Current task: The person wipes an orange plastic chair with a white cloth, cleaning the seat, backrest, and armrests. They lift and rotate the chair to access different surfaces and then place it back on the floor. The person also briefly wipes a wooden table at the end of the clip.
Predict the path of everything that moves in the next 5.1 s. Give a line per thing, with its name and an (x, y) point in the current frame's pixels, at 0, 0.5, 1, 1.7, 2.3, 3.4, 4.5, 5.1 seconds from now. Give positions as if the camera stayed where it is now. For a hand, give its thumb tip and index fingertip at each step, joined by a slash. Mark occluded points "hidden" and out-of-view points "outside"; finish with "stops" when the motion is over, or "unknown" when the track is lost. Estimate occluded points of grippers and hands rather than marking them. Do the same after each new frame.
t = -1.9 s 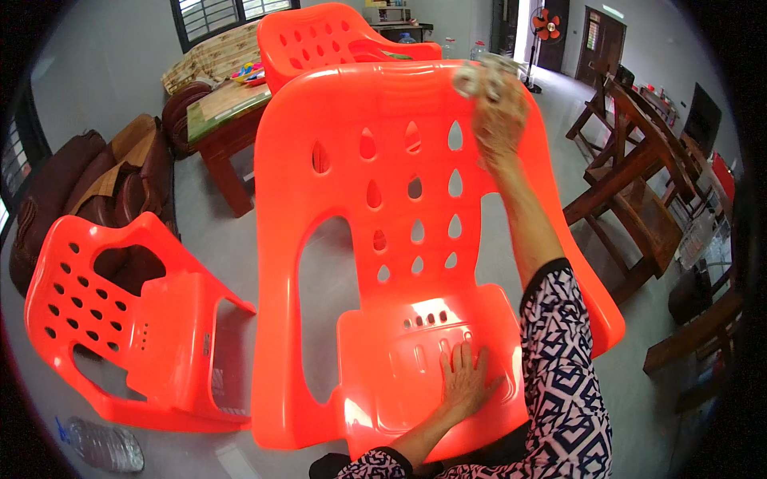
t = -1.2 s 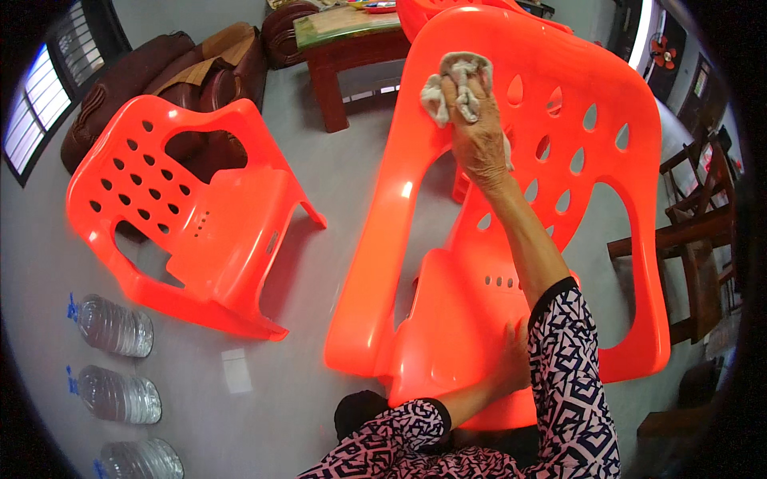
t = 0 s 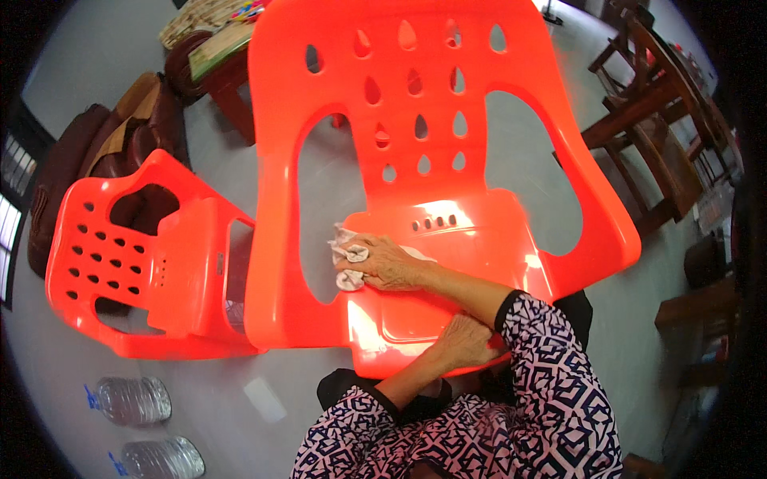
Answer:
white cloth: (352, 259) (473, 192) (412, 291) (359, 311) (501, 216) (364, 223) (481, 321) (605, 196)
orange plastic armchair with ribbed seat: (429, 198) (431, 198) (427, 204) (431, 200) (424, 199) (440, 199) (432, 192) (427, 182)
left hand: (507, 347)/(502, 318) (500, 337)/(505, 309) (469, 345)/(466, 336) (301, 311)/(248, 304) (283, 315)/(245, 304) (303, 314)/(259, 306) (233, 338)/(213, 299) (288, 300)/(262, 262)
right hand: (362, 271)/(337, 267) (477, 210)/(471, 199) (424, 315)/(401, 299) (365, 330)/(342, 314) (498, 234)/(500, 208) (360, 232)/(356, 221) (489, 340)/(474, 319) (588, 214)/(604, 171)

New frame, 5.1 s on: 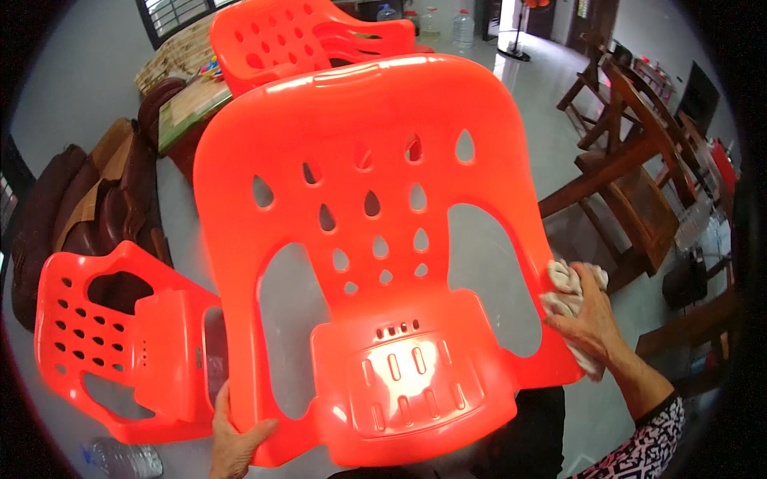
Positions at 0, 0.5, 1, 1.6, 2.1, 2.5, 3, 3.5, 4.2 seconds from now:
white cloth: (570, 299) (554, 313) (718, 214) hidden outside outside outside (421, 9) (352, 18)
orange plastic armchair with ribbed seat: (391, 299) (388, 304) (433, 217) (423, 13) (364, 30) (354, 47) (336, 75) (321, 98) (328, 107)
left hand: (272, 421)/(243, 382) (279, 420)/(262, 401) (191, 460)/(176, 411) (79, 32)/(82, 66) (257, 2)/(201, 31) (294, 15)/(248, 38) (275, 72)/(247, 91) (274, 104)/(256, 119) (272, 138)/(263, 162)
right hand: (551, 320)/(573, 271) (538, 323)/(556, 284) (699, 207)/(693, 172) unknown

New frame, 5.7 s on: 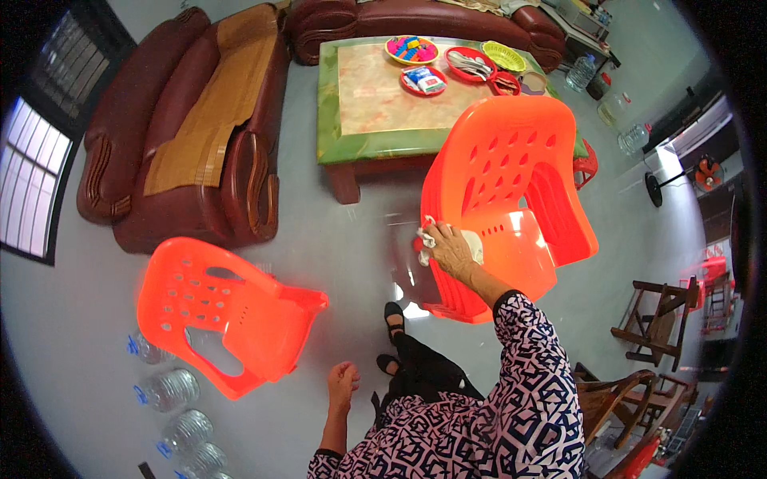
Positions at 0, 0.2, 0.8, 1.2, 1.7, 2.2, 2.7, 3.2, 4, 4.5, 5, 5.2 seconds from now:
white cloth: (441, 239) (431, 197) (518, 117) (482, 114) (554, 119) (574, 218) (557, 155) (520, 183) (494, 150) (434, 228) (441, 281) (437, 279)
orange plastic armchair with ribbed seat: (494, 213) (494, 213) (494, 213) (494, 213) (487, 213) (490, 208) (491, 203) (496, 203) (421, 270) stops
left hand: (353, 366)/(351, 363) (350, 346)/(347, 344) (348, 300)/(347, 298) (395, 192)/(389, 186) (466, 140)/(452, 117) (458, 141)/(446, 117) (456, 143)/(445, 117) (455, 140)/(444, 116) (440, 184)/(427, 159) (376, 277)/(374, 261) (313, 302)/(311, 292) (310, 311)/(309, 304)
right hand: (432, 250)/(426, 237) (426, 210)/(420, 193) (504, 109)/(525, 106) (466, 119)/(490, 104) (542, 118)/(563, 115) (568, 214)/(580, 213) (545, 141)/(557, 151) (511, 176)/(523, 175) (473, 148)/(493, 143) (431, 241)/(426, 219) (438, 289)/(436, 275) (439, 287)/(435, 270)

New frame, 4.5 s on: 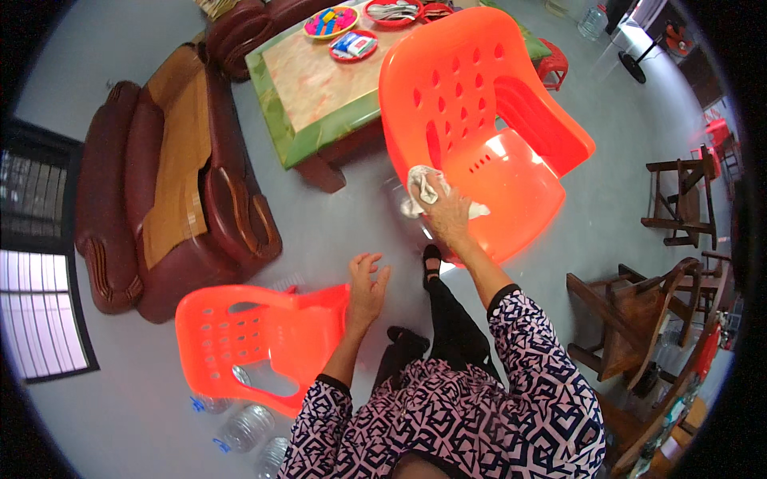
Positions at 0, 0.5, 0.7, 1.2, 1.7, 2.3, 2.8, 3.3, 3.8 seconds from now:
white cloth: (428, 190) (463, 240) (459, 240) (461, 234) (354, 249) (310, 226) (285, 217) (322, 269) (298, 250)
orange plastic armchair: (273, 339) (273, 339) (273, 339) (273, 339) (254, 293) (253, 293) (261, 291) (260, 294) (258, 302)
left hand: (387, 270)/(379, 255) (343, 319)/(338, 309) (347, 327)/(343, 320) (337, 341)/(333, 337) (302, 343)/(291, 339) (284, 332)/(261, 334) (269, 333)/(264, 329) stops
right hand: (432, 205)/(415, 185) (464, 250)/(455, 237) (464, 247)/(452, 231) (461, 240)/(453, 223) (356, 256)/(348, 244) (313, 233)/(302, 223) (284, 230)/(272, 227) (326, 275)/(315, 270) (304, 258)/(293, 251)

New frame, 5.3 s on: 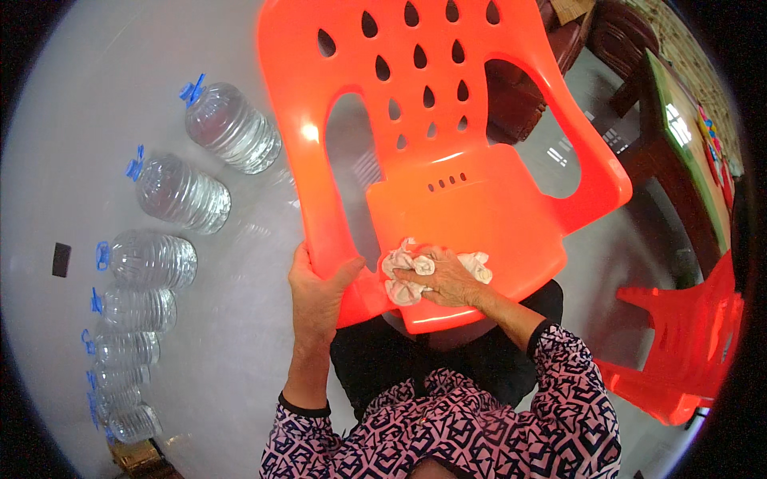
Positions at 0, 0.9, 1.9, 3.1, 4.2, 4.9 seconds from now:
white cloth: (412, 272) (419, 295) (409, 279) (450, 330) (384, 291) (305, 139)
orange plastic armchair: (441, 162) (448, 165) (467, 174) (474, 175) (448, 170) (434, 169)
left hand: (361, 258)/(334, 236) (361, 257)/(333, 234) (343, 246)/(327, 228) (331, 246)/(320, 228) (316, 231)/(324, 224) (314, 236)/(330, 222)
right hand: (420, 287)/(394, 268) (419, 316)/(395, 296) (403, 293)/(394, 263) (445, 343)/(457, 323) (376, 311)/(369, 285) (303, 172)/(291, 159)

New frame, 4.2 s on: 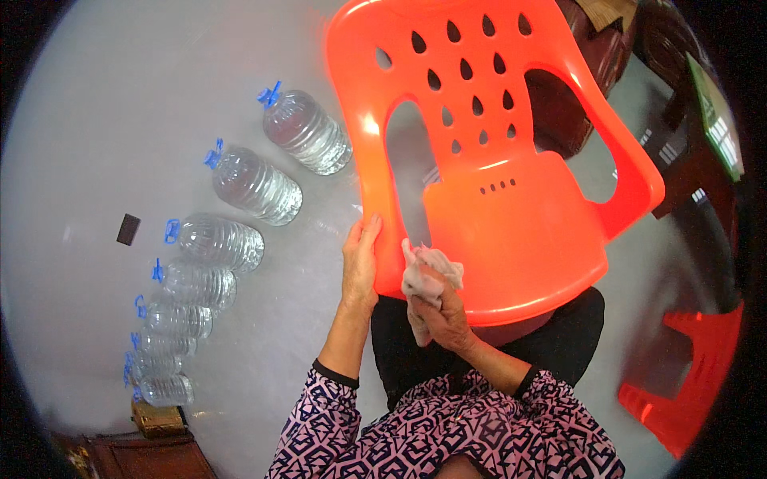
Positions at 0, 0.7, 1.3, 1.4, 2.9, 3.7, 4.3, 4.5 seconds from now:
white cloth: (428, 277) (368, 138) (391, 265) (388, 253) (458, 258) (444, 254) (569, 185) (520, 191)
orange plastic armchair: (491, 168) (479, 166) (471, 168) (470, 167) (484, 170) (495, 170) (512, 169) (501, 167)
left hand: (372, 216)/(381, 214) (370, 221)/(387, 212) (328, 248)/(379, 221) (330, 253)/(376, 223) (387, 221)/(353, 195) (396, 239)/(392, 210) (393, 241)/(396, 217) (396, 240)/(397, 217)
right hand: (418, 295)/(414, 270) (366, 167)/(355, 155) (390, 283)/(375, 269) (388, 274)/(373, 260) (455, 277)/(453, 251) (444, 281)/(430, 265) (560, 198)/(566, 177) (523, 204)/(528, 187)

